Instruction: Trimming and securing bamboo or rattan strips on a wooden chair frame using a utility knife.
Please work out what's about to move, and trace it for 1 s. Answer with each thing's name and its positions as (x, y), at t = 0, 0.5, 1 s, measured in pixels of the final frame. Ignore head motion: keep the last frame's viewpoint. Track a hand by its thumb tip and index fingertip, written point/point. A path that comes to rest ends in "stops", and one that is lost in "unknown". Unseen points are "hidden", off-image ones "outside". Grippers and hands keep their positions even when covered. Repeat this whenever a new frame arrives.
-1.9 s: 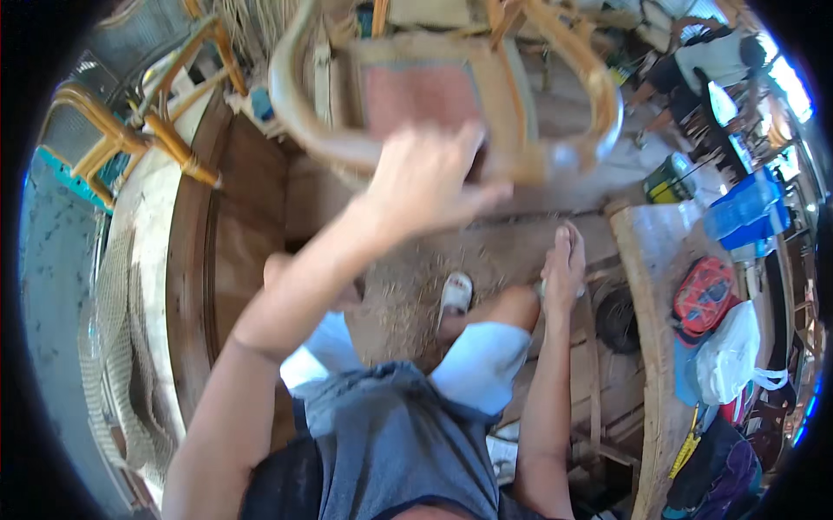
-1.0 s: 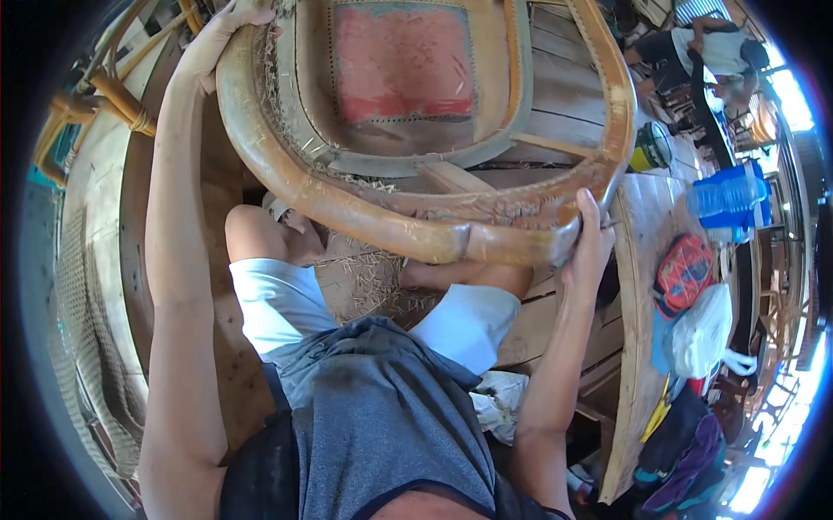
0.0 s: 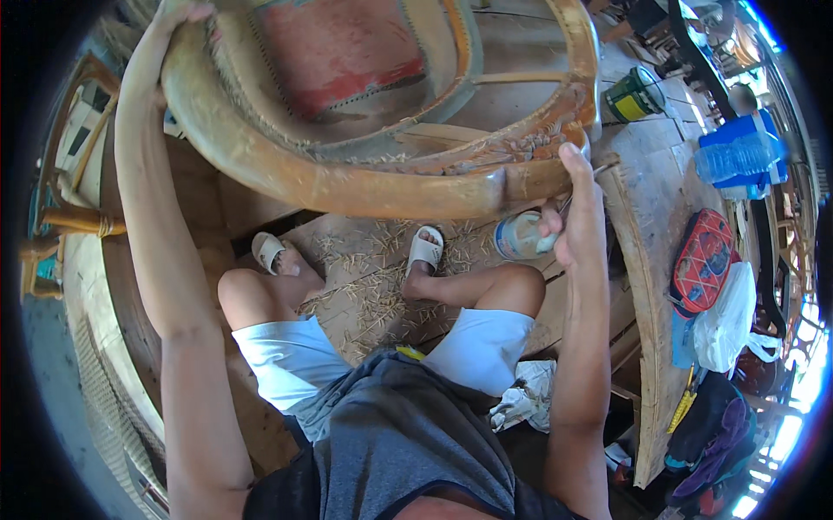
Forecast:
wooden armchair frame with red seat patch: (371, 84) (315, 171) (327, 194)
small knife with pale handle: (565, 211) (450, 325) (462, 371)
left hand: (171, 34)/(177, 17) (163, 146)/(163, 112) (175, 206)/(168, 186)
right hand: (568, 145)/(547, 159) (444, 285)/(441, 301) (435, 342)/(441, 359)

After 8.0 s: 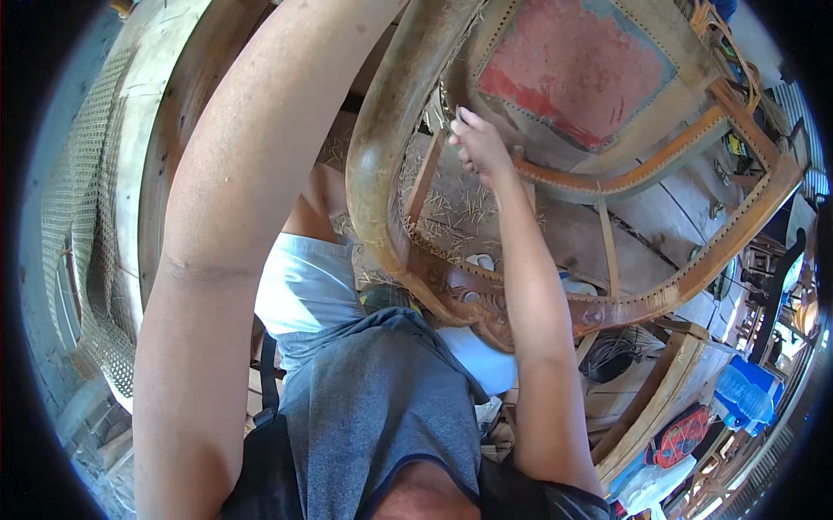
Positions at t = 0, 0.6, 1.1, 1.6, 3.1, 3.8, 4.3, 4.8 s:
wooden armchair frame with red seat patch: hidden hidden (565, 127) (605, 134) (629, 88) (591, 71) (602, 58) (593, 55)
small knife with pale handle: (457, 120) (434, 121) (446, 219) (458, 337) (741, 206) (755, 133) (515, 170) (510, 170)
right hand: (461, 119)/(457, 113) (430, 110)/(433, 105) (546, 114)/(551, 106) (434, 336)/(457, 334) (747, 188)/(747, 173) (763, 124)/(756, 107) (546, 162)/(529, 150) (552, 159)/(536, 140)

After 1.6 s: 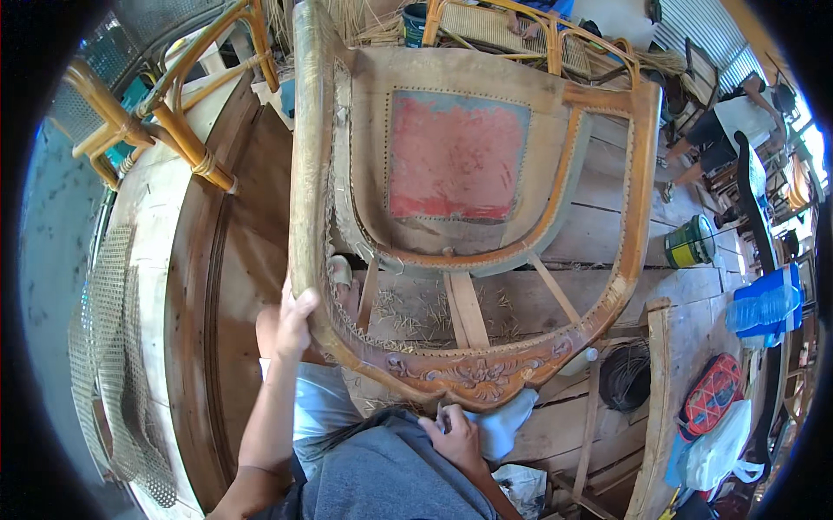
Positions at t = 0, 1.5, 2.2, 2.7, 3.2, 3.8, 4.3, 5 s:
wooden armchair frame with red seat patch: (458, 214) (462, 170) (439, 173) (447, 156) (458, 152) (422, 147) (438, 173) (424, 174)
small knife with pale handle: (442, 416) (599, 181) (581, 115) (456, 271) (450, 273) (470, 275) (461, 311) (458, 326)
left hand: (311, 295)/(315, 246) (555, 164)/(524, 171) (377, 479)/(376, 342) (382, 124)/(351, 96) (430, 208)/(391, 155) (428, 36)/(356, 40) (425, 11)/(363, 22) outside/(313, 6)
right hand: (421, 420)/(441, 415) (587, 166)/(592, 152) (577, 103)/(572, 94) (479, 253)/(461, 250) (479, 248)/(463, 239) (507, 247)/(484, 242) (495, 281)/(471, 276) (460, 312)/(455, 316)

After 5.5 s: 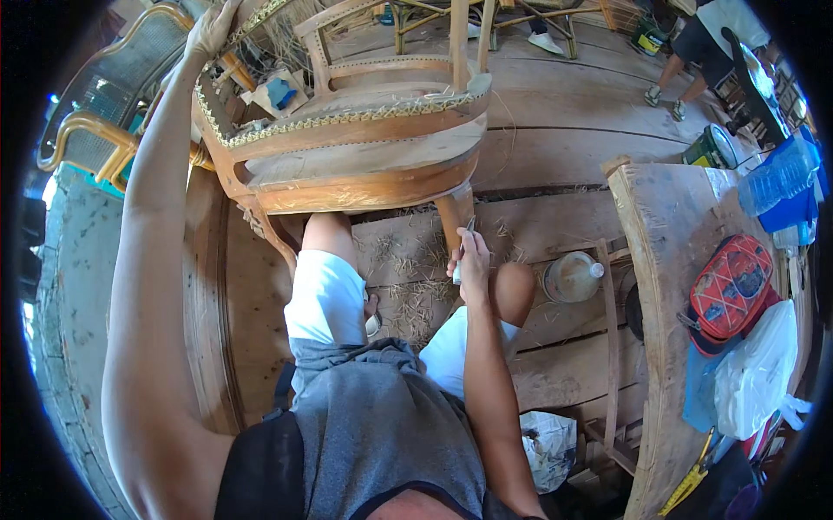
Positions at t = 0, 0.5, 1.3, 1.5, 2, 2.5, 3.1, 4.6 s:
wooden armchair frame with red seat patch: (351, 110) (350, 124) (375, 118) (344, 117) (341, 120) (344, 117) (345, 119) (337, 126)
small knife with pale handle: (462, 253) (465, 144) (487, 140) (458, 151) (470, 132) (475, 128) (511, 183) hidden
left hand: (228, 1)/(224, 14) outside outside outside outside outside outside outside
right hand: (465, 232)/(455, 232) (468, 144)/(462, 161) (473, 127)/(466, 155) (469, 129)/(449, 152) (474, 122)/(469, 155) (482, 129)/(472, 158) (510, 184)/(511, 195) (454, 170)/(462, 178)

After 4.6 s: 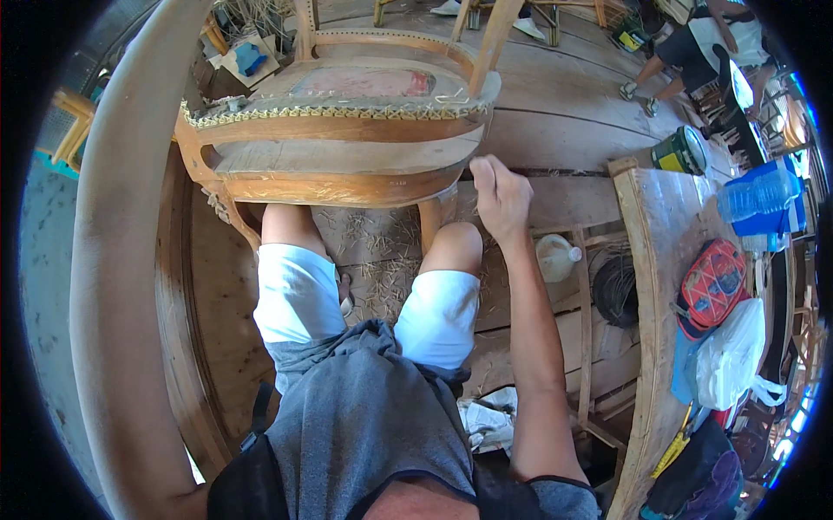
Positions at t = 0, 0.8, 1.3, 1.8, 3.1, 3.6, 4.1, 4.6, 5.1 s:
wooden armchair frame with red seat patch: (345, 97) (353, 96) (333, 100) (330, 103) (338, 100) (318, 101) (336, 87) (344, 78) (347, 74)
small knife with pale handle: hidden (483, 124) (503, 171) (521, 218) (537, 201) (434, 180) (442, 168) (442, 114) (435, 121)
right hand: (475, 160)/(475, 167) (490, 119)/(475, 153) (439, 152)/(440, 182) (524, 174)/(520, 182) (538, 190)/(538, 195) (425, 162)/(413, 172) (438, 168)/(426, 170) (445, 116)/(431, 131) (408, 67)/(412, 90)

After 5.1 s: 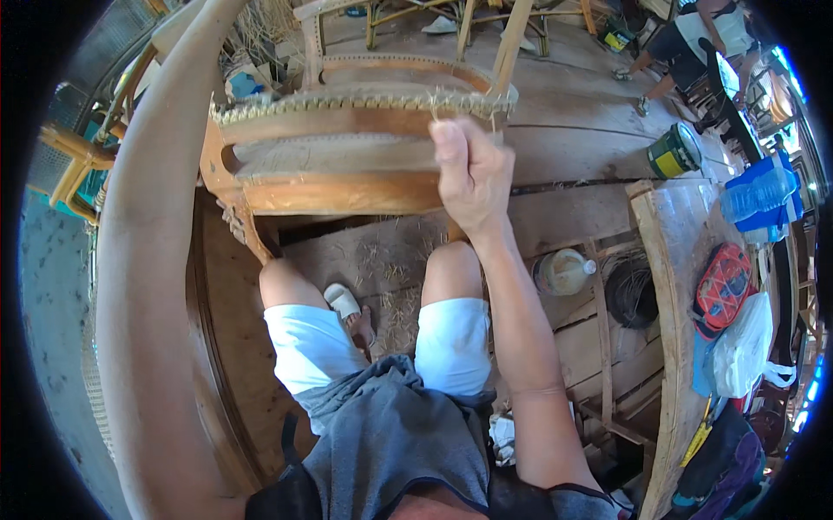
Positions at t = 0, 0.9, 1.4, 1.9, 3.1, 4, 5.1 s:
wooden armchair frame with red seat patch: (358, 104) (346, 114) (365, 96) (374, 83) (345, 116) (346, 119) (336, 130)
small knife with pale handle: (457, 151) (446, 165) (445, 161) (454, 143) (446, 158) (516, 225) (418, 182)
right hand: (441, 103)/(440, 123) (443, 127)/(433, 153) (444, 137)/(439, 164) (440, 124)/(448, 152) (458, 107)/(439, 125) (528, 167)/(510, 194) (415, 157)/(402, 174)

